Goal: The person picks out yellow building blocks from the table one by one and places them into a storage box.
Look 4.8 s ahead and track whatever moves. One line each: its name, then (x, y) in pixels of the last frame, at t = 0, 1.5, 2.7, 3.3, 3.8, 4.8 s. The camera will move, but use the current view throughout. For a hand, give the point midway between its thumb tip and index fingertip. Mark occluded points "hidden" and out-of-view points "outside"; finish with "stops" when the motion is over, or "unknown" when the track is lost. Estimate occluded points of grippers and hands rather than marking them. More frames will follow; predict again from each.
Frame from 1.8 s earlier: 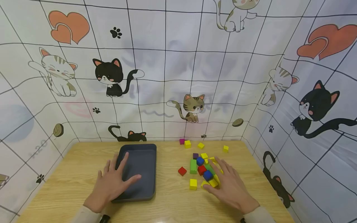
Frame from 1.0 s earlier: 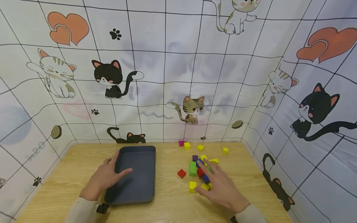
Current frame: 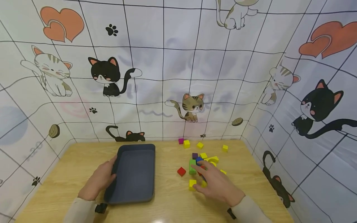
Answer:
yellow cube block: (192, 185) (191, 185) (143, 179) (129, 183) stops
right hand: (194, 177) (191, 188) (145, 181) (130, 185) (132, 179) (163, 152)

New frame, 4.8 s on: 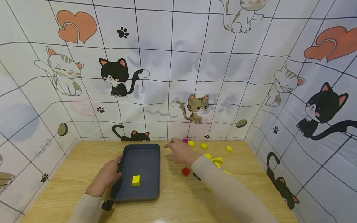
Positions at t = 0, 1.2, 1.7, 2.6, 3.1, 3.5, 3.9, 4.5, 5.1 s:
yellow cube block: (191, 144) (189, 149) (188, 150) (163, 151) (145, 161) (130, 171) (127, 177) stops
right hand: (168, 152) (190, 151) (189, 151) (163, 153) (146, 162) (130, 173) (128, 179) (142, 169) (168, 154)

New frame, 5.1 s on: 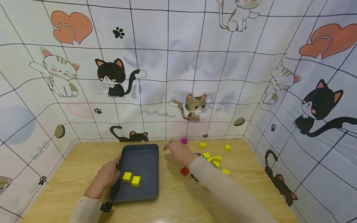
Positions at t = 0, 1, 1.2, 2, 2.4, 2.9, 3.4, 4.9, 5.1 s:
yellow cube block: (202, 145) (200, 145) (200, 145) (199, 147) (197, 147) (187, 146) (167, 156) (143, 184) (144, 184)
right hand: (167, 154) (198, 145) (200, 147) (200, 151) (199, 149) (186, 149) (166, 159) (144, 186) (144, 186)

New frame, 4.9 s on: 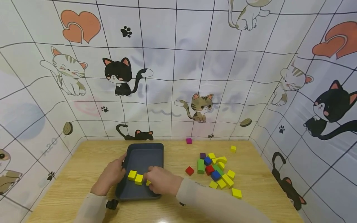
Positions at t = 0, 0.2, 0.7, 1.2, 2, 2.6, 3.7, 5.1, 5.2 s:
right hand: (149, 185) (149, 185) (151, 182) (156, 179) (175, 166) (199, 158) (227, 149) (232, 153) (231, 152)

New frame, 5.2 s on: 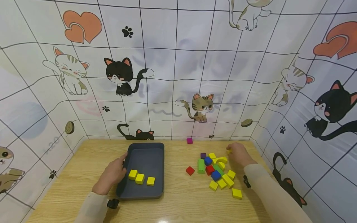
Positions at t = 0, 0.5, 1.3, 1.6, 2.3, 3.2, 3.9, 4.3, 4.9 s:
yellow cube block: (229, 151) (224, 149) (199, 150) (186, 155) (167, 163) (153, 172) stops
right hand: (231, 153) (223, 150) (198, 152) (186, 157) (166, 166) (154, 172) (153, 172) (158, 168) (176, 161)

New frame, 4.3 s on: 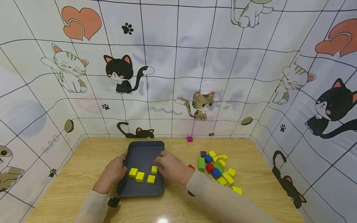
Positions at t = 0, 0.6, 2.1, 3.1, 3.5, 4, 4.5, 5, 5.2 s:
right hand: (159, 166) (177, 159) (216, 156) (217, 158) (217, 159) (217, 159) (218, 158) (218, 155) (217, 154)

